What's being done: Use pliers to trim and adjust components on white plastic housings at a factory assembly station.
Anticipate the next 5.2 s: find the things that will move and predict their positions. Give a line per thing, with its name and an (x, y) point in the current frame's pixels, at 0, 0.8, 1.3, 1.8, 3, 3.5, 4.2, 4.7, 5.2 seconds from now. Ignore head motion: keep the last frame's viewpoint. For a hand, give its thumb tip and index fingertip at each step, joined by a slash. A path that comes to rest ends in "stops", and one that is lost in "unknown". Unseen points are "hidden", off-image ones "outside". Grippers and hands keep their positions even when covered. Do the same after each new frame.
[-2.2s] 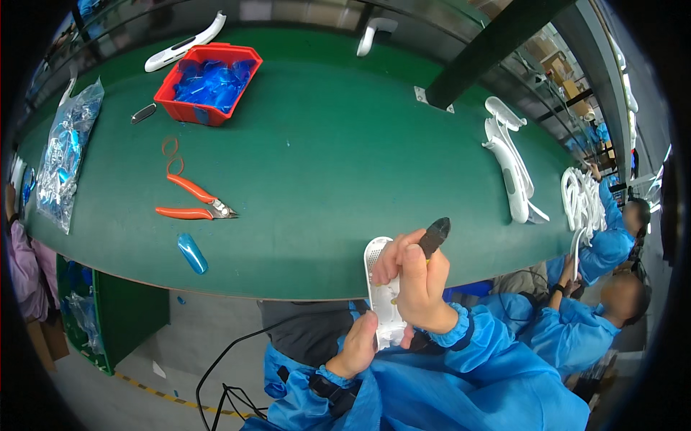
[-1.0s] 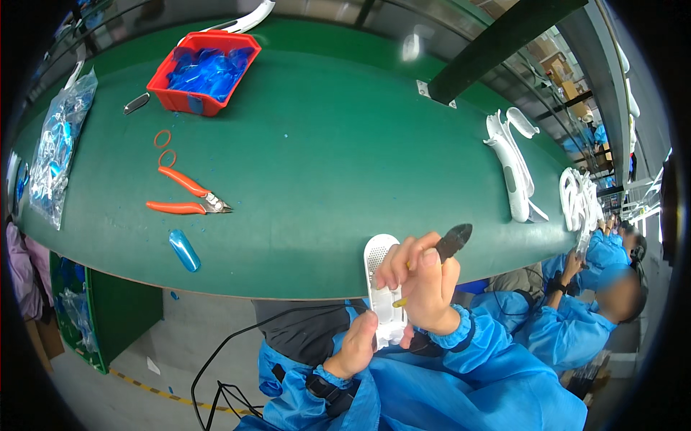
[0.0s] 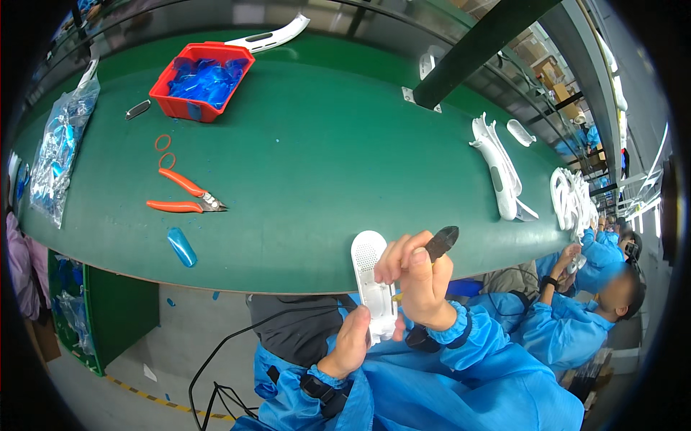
yellow-handled pliers: (434, 250) (427, 246) (447, 223) (428, 245) (428, 266) (427, 267) (430, 249) (414, 269) (455, 239)
white plastic housing: (375, 289) (378, 286) (371, 271) (368, 255) (370, 253) (368, 253) (376, 251) (373, 251) (362, 254)
left hand: (357, 305)/(399, 315) (363, 302)/(399, 307) (383, 322)/(383, 312) (375, 304)/(380, 300) (378, 305)/(378, 297) (377, 305)/(379, 298) (384, 305)/(393, 304) (381, 305)/(387, 303) (383, 307)/(396, 309)
right hand: (420, 250)/(406, 262) (421, 244)/(411, 255) (429, 224)/(411, 237) (412, 250)/(401, 264) (411, 267)/(401, 278) (414, 269)/(404, 277) (411, 252)/(397, 262) (395, 273)/(387, 281) (429, 254)/(427, 249)

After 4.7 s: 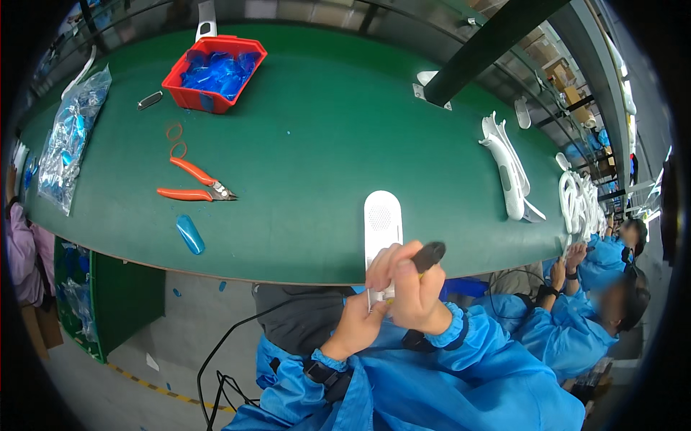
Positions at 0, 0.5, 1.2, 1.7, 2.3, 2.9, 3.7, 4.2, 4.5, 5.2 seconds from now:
yellow-handled pliers: (422, 262) (464, 233) (380, 34) (431, 87) (483, 109) (497, 109) (508, 144) (427, 170) (450, 187) (433, 237)
white plastic housing: (382, 244) (372, 246) (387, 37) (495, 98) stops
white plastic housing: (428, 78) (428, 78) (428, 78) (428, 78) (428, 78) (532, 99) (546, 203) (386, 286) stops
left hand: (388, 299)/(394, 297) (390, 301)/(402, 303) (350, 222)/(347, 204) (337, 219)/(338, 205) (334, 221)/(335, 212) (327, 219)/(329, 208) (359, 229)/(358, 201) (343, 281)/(399, 285) (362, 279)/(404, 286) (364, 283)/(403, 287)
right hand: (403, 265)/(395, 273) (437, 247)/(436, 242) (397, 52)/(396, 46) (432, 100)/(433, 95) (478, 119)/(479, 116) (492, 115)/(501, 117) (499, 145)/(484, 154) (422, 178)/(403, 189) (445, 196)/(420, 203) (416, 240)/(402, 254)

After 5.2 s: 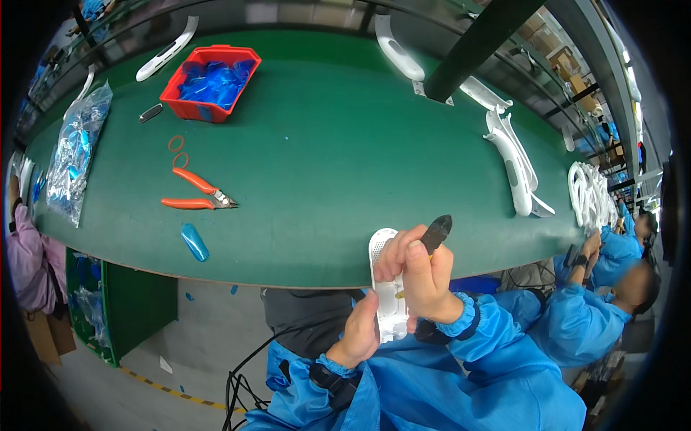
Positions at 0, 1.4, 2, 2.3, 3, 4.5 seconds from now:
yellow-handled pliers: (431, 240) (433, 245) (438, 259) (444, 253) (427, 259) (456, 252)
right hand: (413, 244)/(401, 259) (411, 247)/(402, 261) (408, 259)/(398, 267) (415, 258)/(402, 265) (406, 261)/(398, 271) (434, 249)/(419, 260)

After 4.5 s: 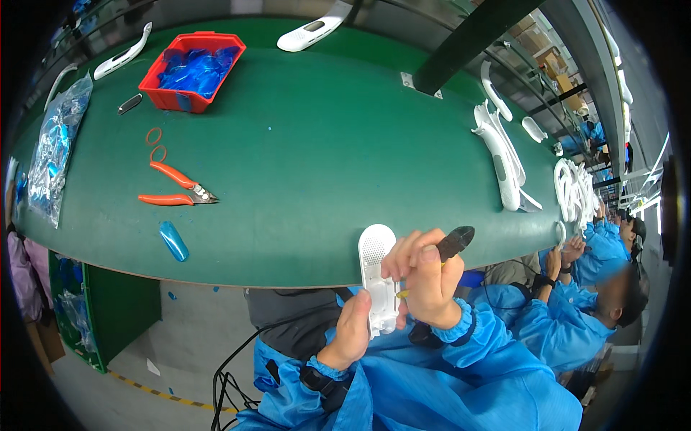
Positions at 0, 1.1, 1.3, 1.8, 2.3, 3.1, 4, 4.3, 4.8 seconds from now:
yellow-handled pliers: (448, 248) (446, 205) (457, 215) (431, 237) (413, 252) (429, 263) (425, 240) (423, 256) (403, 251)
white plastic housing: (379, 280) (375, 279) (369, 260) (366, 249) (366, 246) (369, 247) (370, 242) (371, 242) (374, 233)
left hand: (358, 288)/(399, 295) (379, 326)/(378, 307) (375, 305)/(373, 295) (374, 297)/(373, 286) (374, 297)/(373, 282) (373, 299)/(374, 286) (377, 297)/(386, 289) stops
right hand: (426, 245)/(410, 256) (431, 205)/(415, 221) (441, 215)/(422, 231) (414, 243)/(400, 258) (389, 259)/(386, 267) (406, 269)/(397, 279) (404, 240)/(395, 257) (398, 252)/(389, 267) (376, 257)/(369, 266)

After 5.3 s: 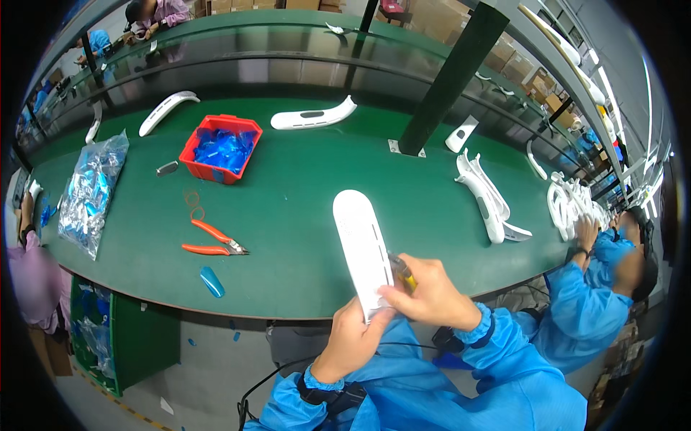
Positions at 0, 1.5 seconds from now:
yellow-handled pliers: (404, 274) (350, 85)
white plastic housing: (363, 252) (325, 101)
white plastic housing: (313, 116) (359, 114)
left hand: (390, 310)/(384, 289) (317, 271)/(317, 263)
right hand: (384, 289)/(390, 273) (338, 101)/(350, 91)

